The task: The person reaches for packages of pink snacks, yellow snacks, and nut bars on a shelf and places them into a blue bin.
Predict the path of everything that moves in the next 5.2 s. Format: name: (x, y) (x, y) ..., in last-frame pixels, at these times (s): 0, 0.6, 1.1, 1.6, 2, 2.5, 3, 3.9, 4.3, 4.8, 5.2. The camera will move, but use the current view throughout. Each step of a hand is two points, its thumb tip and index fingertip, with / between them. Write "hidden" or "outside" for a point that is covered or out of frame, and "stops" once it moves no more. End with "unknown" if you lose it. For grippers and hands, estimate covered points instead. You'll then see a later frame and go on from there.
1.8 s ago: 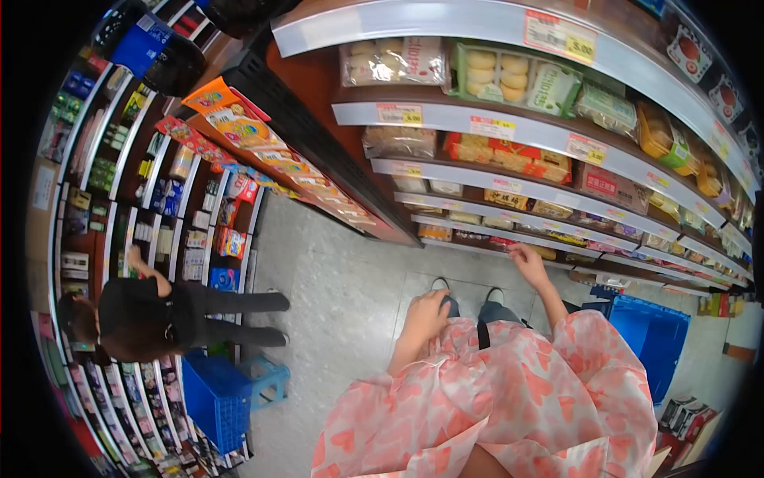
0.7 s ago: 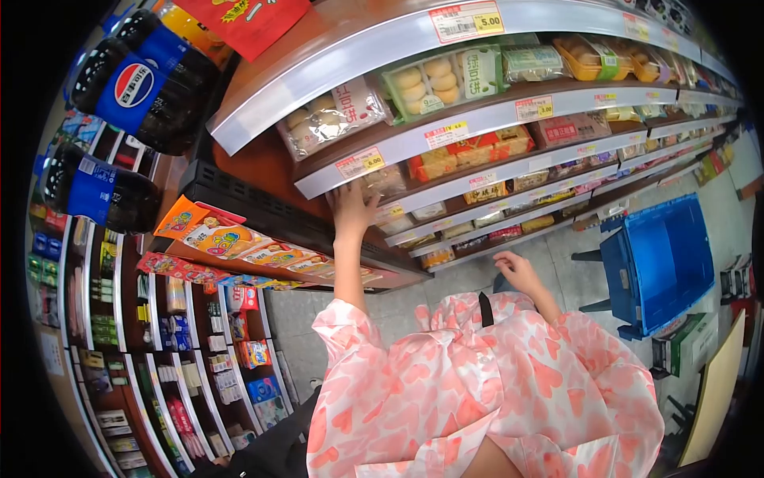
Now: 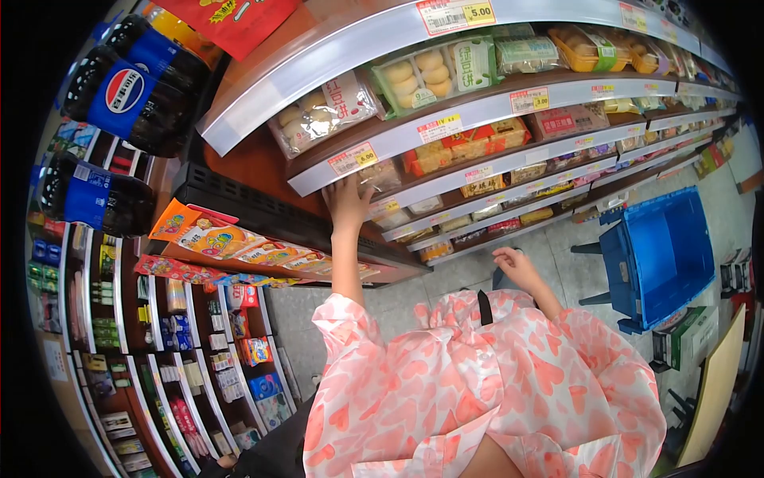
pink snack package: (375, 178) (372, 174) (379, 187) (372, 203) (375, 216) (404, 237) (472, 247) (647, 230) (663, 240) (637, 242) (625, 248)
left hand: (370, 191)/(354, 166) (366, 183)/(352, 171) (376, 202)/(362, 176) (383, 234)/(370, 210) (390, 256)/(380, 229) (417, 273)/(406, 249) (470, 285)/(468, 258) (598, 247)/(603, 227) (633, 241)/(635, 224) (625, 240)/(622, 226) (621, 249)/(617, 236)
right hand: (499, 260)/(496, 254) (496, 260)/(492, 254) (489, 257)/(485, 251) (442, 214)/(438, 214) (416, 212)/(408, 216) (430, 240)/(428, 238) (496, 260)/(492, 263) (652, 247)/(643, 253) (665, 247)/(656, 253) (638, 246)/(629, 250) (625, 256)/(618, 264)

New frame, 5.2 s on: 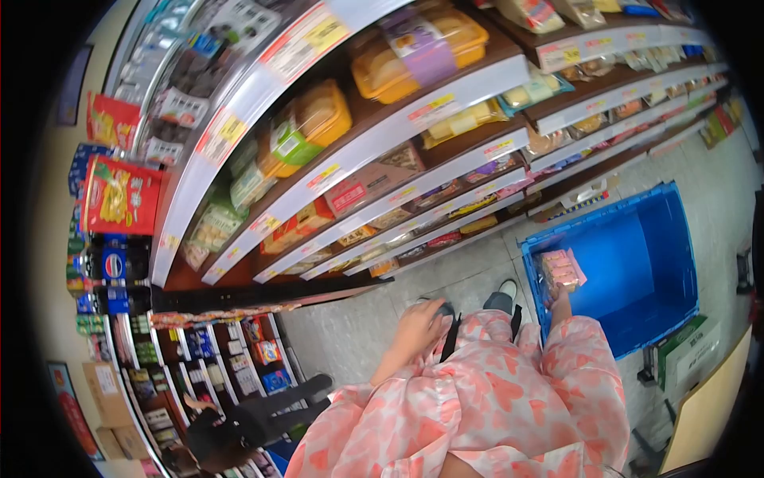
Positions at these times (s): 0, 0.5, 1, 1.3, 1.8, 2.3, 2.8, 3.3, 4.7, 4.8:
left hand: (440, 319)/(442, 302) (401, 305)/(401, 290) (281, 288)/(275, 279) (262, 286)/(257, 277) unknown
right hand: (558, 279)/(556, 285) (571, 260)/(569, 255) (431, 228)/(431, 218) (332, 243)/(328, 237) (298, 262)/(296, 249) (312, 267)/(311, 253) (314, 270)/(313, 257) (305, 277)/(304, 266) (279, 296)/(297, 286) (288, 294)/(306, 284)

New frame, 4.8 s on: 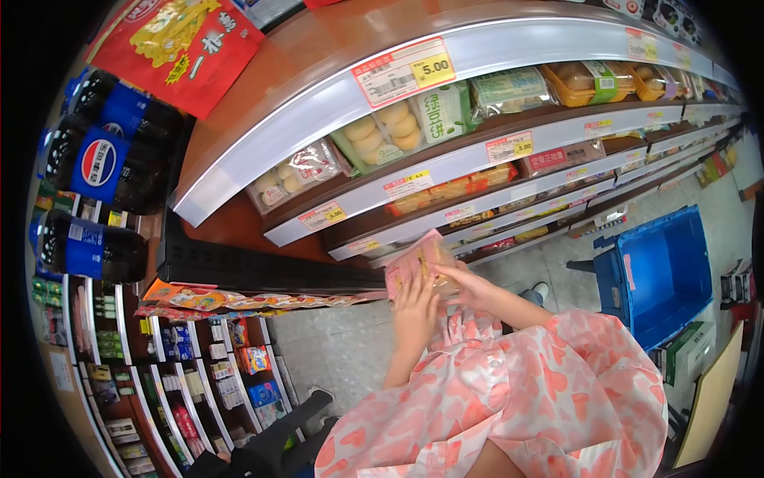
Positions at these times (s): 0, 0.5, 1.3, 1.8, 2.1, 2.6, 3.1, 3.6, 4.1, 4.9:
pink snack package: (419, 268) (505, 267) (615, 274) (657, 277) (626, 278) (624, 271) (625, 272) (631, 274) stops
left hand: (436, 297)/(429, 274) (481, 267)/(469, 244) (605, 265)/(598, 233) (640, 264)/(644, 238) (634, 270)/(632, 255) (632, 276)/(629, 263) (600, 272)/(597, 258) (454, 232)/(453, 222) (372, 198)/(360, 193) (391, 193)/(389, 190)
right hand: (438, 268)/(439, 261) (533, 277)/(529, 264) (624, 279)/(617, 277) (664, 282)/(655, 287) (636, 280)/(626, 289) (627, 276)/(621, 285) (633, 278)/(629, 279) (609, 195)/(608, 187) (529, 180)/(525, 166) (490, 188)/(495, 154)

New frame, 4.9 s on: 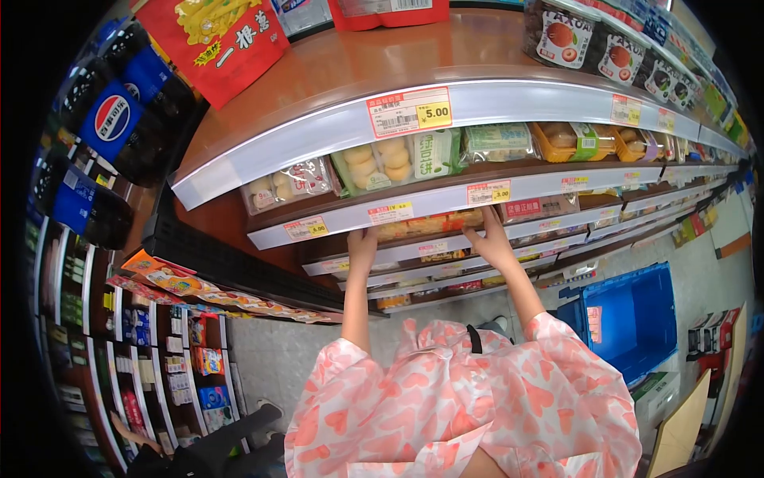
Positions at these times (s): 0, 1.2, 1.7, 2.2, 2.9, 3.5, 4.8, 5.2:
yellow and red snack package: (426, 225) (421, 240) (426, 259) (434, 269) (584, 287) (650, 322) (605, 352) (598, 353)
left hand: (372, 219)/(370, 216) (369, 260)/(354, 243) (381, 268)/(361, 248) (383, 276)/(367, 258) (544, 290)/(529, 263) (620, 320)/(612, 309) (586, 316)/(580, 315) (580, 320)/(576, 320)
right hand: (465, 228)/(475, 197) (491, 245)/(494, 237) (476, 258)/(482, 248) (482, 283)/(489, 261) (609, 306)/(616, 292) (667, 334)/(675, 328) (616, 360)/(626, 349) (608, 356)/(620, 348)

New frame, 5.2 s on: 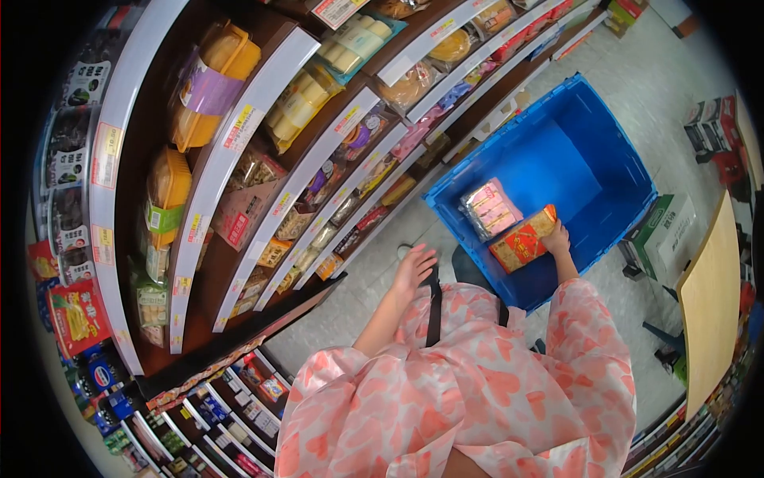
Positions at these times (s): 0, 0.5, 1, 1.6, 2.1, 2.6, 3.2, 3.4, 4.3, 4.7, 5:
yellow and red snack package: (524, 239) (525, 235) (514, 253) stops
yellow and red snack package: hidden hidden hidden hidden hidden hidden hidden hidden (218, 302) (234, 308) (253, 315)
left hand: (419, 251)/(425, 244) (392, 265)/(396, 257) (273, 294)/(271, 284) (193, 291)/(192, 286) (193, 259)/(187, 255) (213, 254)/(207, 251) (217, 256)/(211, 255) (205, 269)/(200, 267) (221, 326)/(216, 322) (225, 334)/(225, 329) (240, 339)/(233, 333)
right hand: (541, 238)/(559, 218) (526, 218)/(532, 207) (421, 231)/(418, 220) (286, 306)/(293, 305) (267, 307)/(266, 299) (214, 243)/(213, 233) (206, 251)/(204, 241) (209, 254)/(205, 244) (241, 300)/(232, 277) (257, 294)/(255, 273) (288, 303)/(286, 282)

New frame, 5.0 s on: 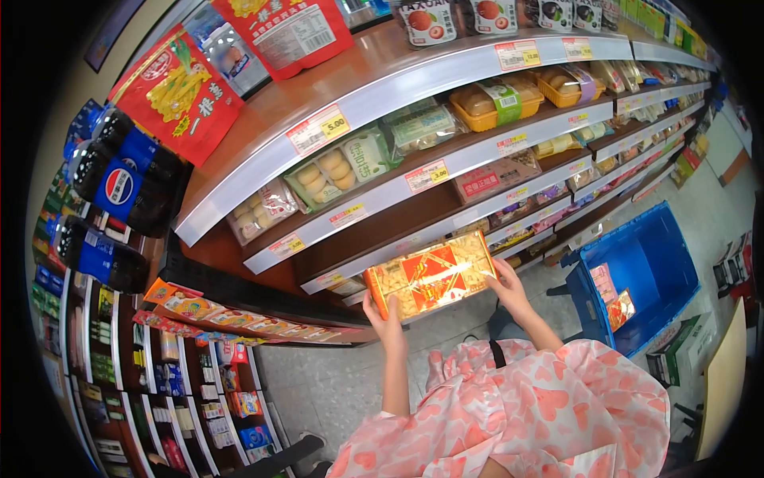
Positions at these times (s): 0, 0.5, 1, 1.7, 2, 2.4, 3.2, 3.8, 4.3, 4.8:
yellow and red snack package: (431, 276) (487, 270) (593, 259) (674, 283) (666, 292) (637, 304) (617, 313) (620, 315) (631, 293) (631, 293)
left hand: (390, 297)/(370, 290) (443, 287)/(425, 273) (553, 268)/(536, 247) (621, 285)/(615, 285) (601, 267)/(597, 268) (539, 299)/(532, 301) (508, 330)/(500, 331) (499, 343)/(491, 344) (510, 304)/(506, 296) (468, 208)/(454, 195)
right hand: (487, 276)/(492, 258) (531, 278)/(533, 266) (623, 276)/(619, 269) (683, 294)/(691, 286) (666, 299)/(674, 289) (638, 308)/(647, 296) (631, 306)/(640, 297) (625, 295)/(626, 289) (619, 291)/(615, 284) (600, 220)/(596, 211)

